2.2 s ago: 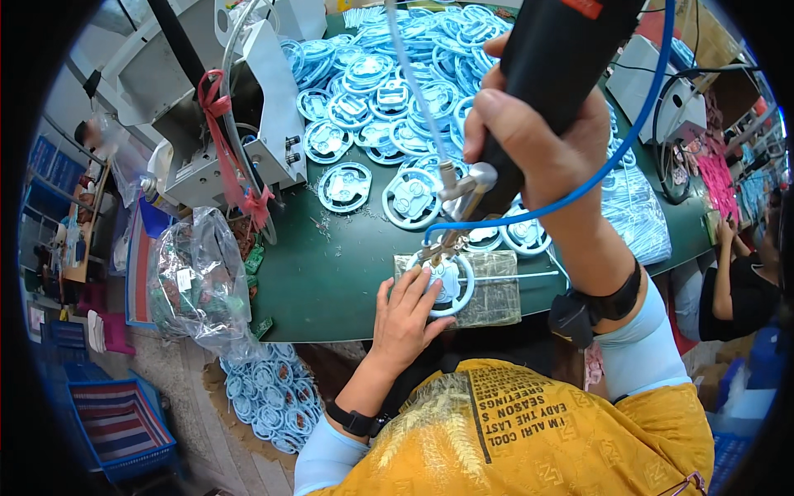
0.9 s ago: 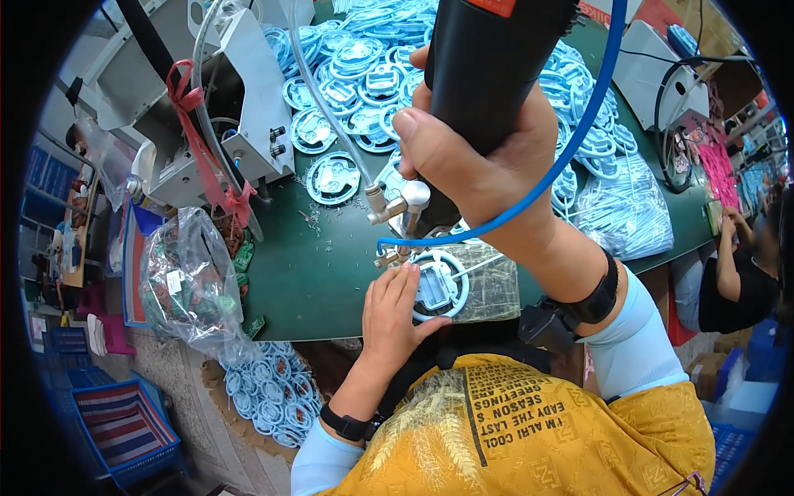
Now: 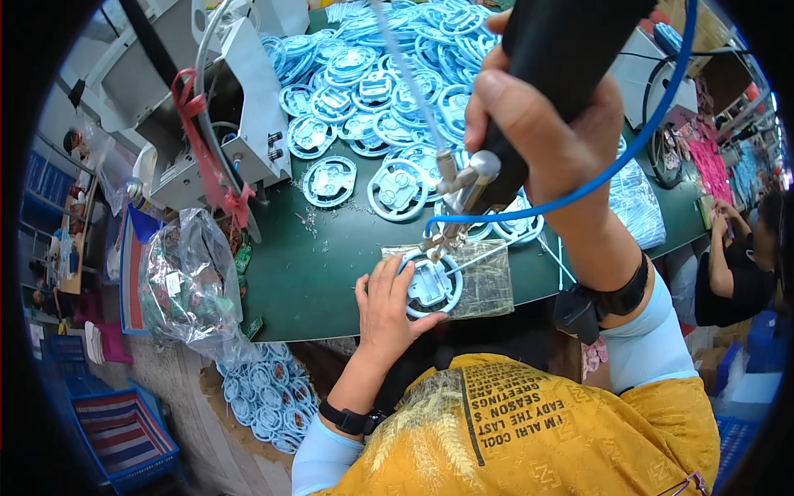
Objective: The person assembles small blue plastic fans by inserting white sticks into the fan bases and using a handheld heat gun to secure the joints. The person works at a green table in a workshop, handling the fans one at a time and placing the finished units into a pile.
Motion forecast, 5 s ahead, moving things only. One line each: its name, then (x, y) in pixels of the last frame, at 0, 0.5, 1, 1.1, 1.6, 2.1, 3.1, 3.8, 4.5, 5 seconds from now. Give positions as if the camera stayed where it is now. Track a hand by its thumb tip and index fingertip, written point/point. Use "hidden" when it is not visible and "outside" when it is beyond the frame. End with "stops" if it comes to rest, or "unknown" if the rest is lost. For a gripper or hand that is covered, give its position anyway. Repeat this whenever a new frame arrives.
black hanging power screwdriver with blue hose: (546, 87) (516, 108) (551, 107) (517, 114) (412, 145) (551, 150) (609, 164) (570, 150) (593, 123) (568, 132)
light blue plastic wheel with stick: (429, 284) (431, 287) (432, 276) (436, 276) (435, 279) (433, 276) (430, 270) (433, 271) (430, 266) (428, 265)
left hand: (438, 318)/(412, 266) (436, 318)/(410, 268) (443, 309)/(394, 248) (445, 309)/(403, 255) (448, 307)/(415, 261) (447, 305)/(410, 247) (444, 303)/(410, 242) (456, 294)/(448, 265) (457, 290)/(469, 267) (456, 293)/(468, 269)
right hand: (484, 85)/(487, 36) (445, 128)/(464, 82) (466, 92)/(469, 26) (416, 138)/(429, 53) (356, 185)/(381, 124) (452, 153)/(463, 63) (530, 166)/(526, 79) (483, 179)/(498, 112) (522, 127)/(538, 80) (494, 154)/(515, 104)

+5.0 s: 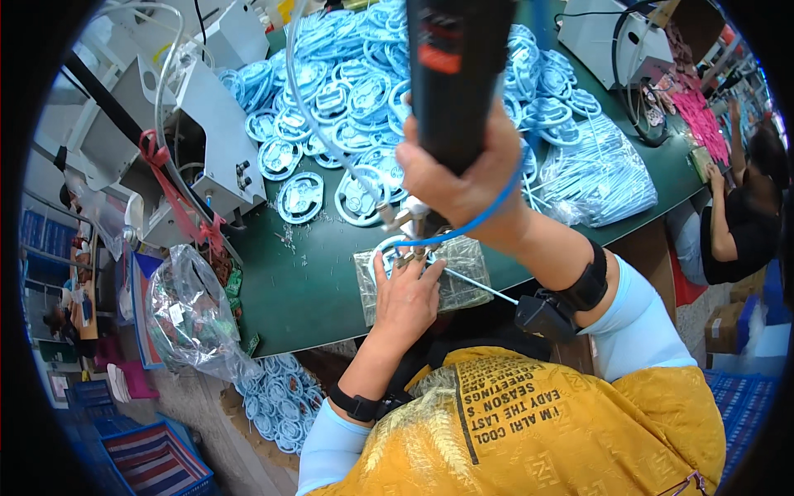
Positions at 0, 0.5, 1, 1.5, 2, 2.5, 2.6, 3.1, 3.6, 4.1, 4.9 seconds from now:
black hanging power screwdriver with blue hose: (449, 112) (505, 63) (503, 28) stops
light blue plastic wheel with stick: (401, 264) (402, 269) (337, 286) (370, 288) (374, 273) (368, 273) (374, 275) (376, 297) (326, 435) (259, 427) hidden
left hand: (433, 287)/(441, 262) (411, 292)/(387, 250) (347, 308)/(313, 284) (370, 310)/(355, 288) (375, 286)/(366, 274) (332, 266)/(373, 274) (334, 266)/(376, 275) (366, 310)/(367, 298) (327, 451)/(314, 429) (279, 434)/(264, 428) (342, 410)/(340, 412)
right hand: (399, 152)/(410, 97) (460, 75)/(489, 35) (520, 187)/(528, 174) (382, 316)/(400, 297) (412, 266)/(421, 266) (407, 312)/(408, 286) (404, 315)/(410, 291) (406, 314)/(412, 298) (434, 277)/(435, 270) (444, 269)/(439, 263) (436, 264)/(434, 257)

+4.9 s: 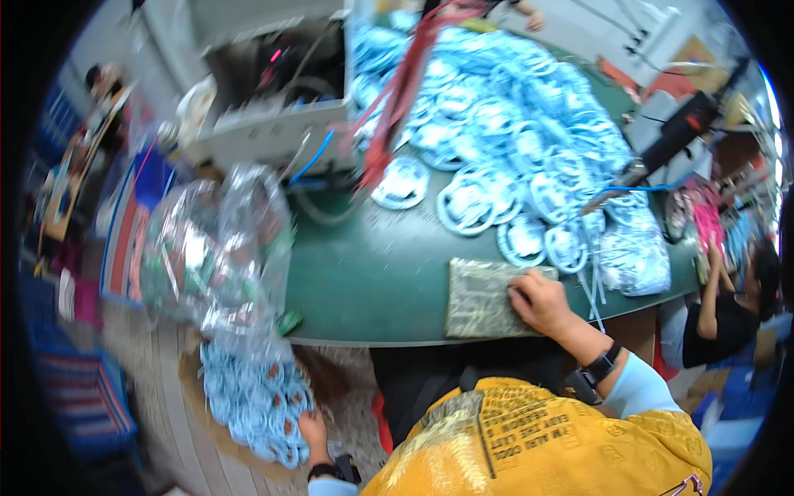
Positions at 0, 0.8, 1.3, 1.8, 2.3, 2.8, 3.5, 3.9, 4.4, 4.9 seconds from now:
light blue plastic wheel with face design: hidden (470, 131) (496, 251) (462, 275) (436, 280) (435, 274) (408, 245) stops
light blue plastic wheel with stick: (566, 246) (566, 246) (566, 246) (566, 246) (564, 250) (585, 252) (570, 307) (590, 274) (655, 234) (655, 234)
left hand: (318, 413)/(314, 414) (351, 402)/(345, 400) (345, 404)/(340, 404) (309, 422)/(294, 421) (365, 387)/(363, 385) (440, 312)/(446, 293) (493, 318)/(499, 295) (462, 321)/(463, 305) (400, 313)/(401, 304) (406, 304)/(411, 297)
right hand: (512, 292)/(515, 285) (485, 141)/(489, 142) (511, 276)/(513, 270) (488, 312)/(487, 292) (568, 279)/(572, 262) (589, 277)/(592, 267) (557, 324)/(554, 311) (593, 287)/(589, 282) (606, 263)/(609, 256) (561, 275)/(570, 272)

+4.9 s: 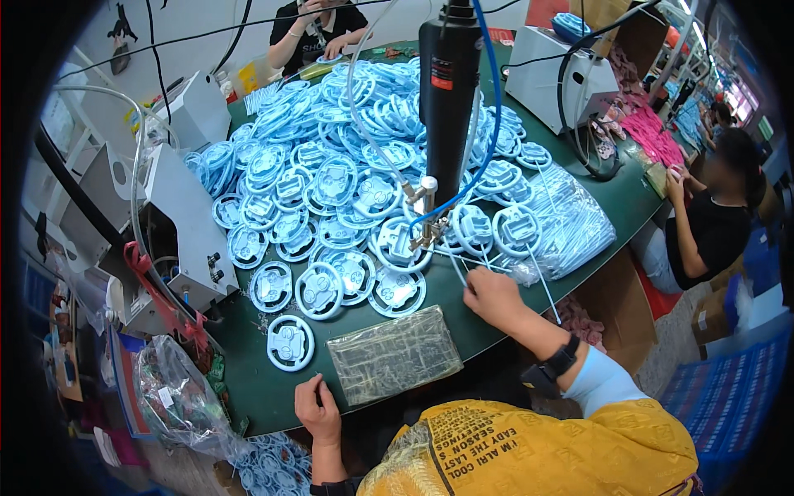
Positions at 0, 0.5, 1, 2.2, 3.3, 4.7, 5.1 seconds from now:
black hanging power screwdriver with blue hose: (448, 124) (448, 124) (448, 124) (448, 124) (431, 136) (405, 212) (354, 270)
light blue plastic wheel with stick: (403, 244) (399, 261) (450, 227) (392, 381) (383, 375) (388, 362) (388, 362)
left hand: (321, 384)/(320, 377) (323, 383)/(323, 377) (326, 384)/(325, 377) (392, 392)/(380, 375) (383, 380)/(360, 357) (337, 361)/(306, 345) (364, 364)/(354, 358)
right hand: (467, 291)/(475, 285) (454, 271)/(458, 262) (495, 240)/(498, 237) (459, 383)/(456, 376) (434, 189)/(422, 147) (372, 209)/(370, 136) (357, 235)/(344, 148)

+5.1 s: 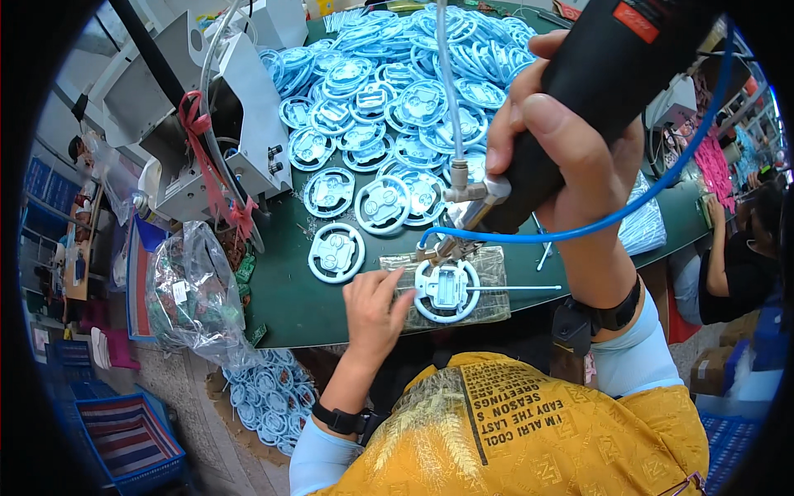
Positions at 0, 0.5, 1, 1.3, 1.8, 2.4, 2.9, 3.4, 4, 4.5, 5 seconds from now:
black hanging power screwdriver with blue hose: (573, 114) (536, 106) (518, 124) (527, 122) (539, 107) (589, 136) (579, 149) (564, 165) (520, 145) (486, 146) (439, 146)
left hand: (413, 289)/(405, 281) (444, 321)/(429, 275) (448, 324)/(432, 274) (446, 324)/(431, 274) (441, 299)/(425, 265) (439, 289)/(432, 278) (451, 314)/(437, 269) (449, 314)/(437, 273) (427, 311)/(405, 281) (442, 320)/(409, 283) (442, 312)/(410, 281)
right hand: (543, 103)/(530, 35) (476, 120)/(483, 56) (459, 146)/(469, 93) (463, 150)/(474, 101) (485, 117)/(491, 56) (564, 116)/(560, 53) (520, 166)/(535, 101) (512, 183)/(532, 118) (460, 176)/(472, 96) (414, 182)/(425, 99) (376, 198)/(395, 128)

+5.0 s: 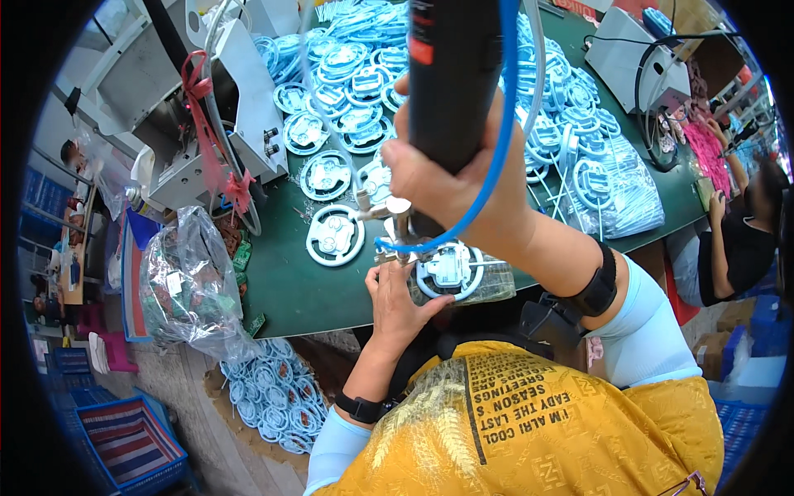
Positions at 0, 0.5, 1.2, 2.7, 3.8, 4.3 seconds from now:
black hanging power screwdriver with blue hose: (447, 112) (552, 105) (578, 135) (563, 84) (597, 75) (564, 61)
left hand: (444, 293)/(412, 261) (434, 291)/(411, 257) (453, 304)/(435, 255) (427, 235)/(401, 192) (449, 284)/(435, 229) (456, 309)/(439, 251)
right hand: (387, 158)/(405, 88) (476, 102)/(490, 36) (514, 158)/(522, 92) (510, 95)/(529, 55) (543, 77)/(547, 25) (508, 66)/(535, 13)

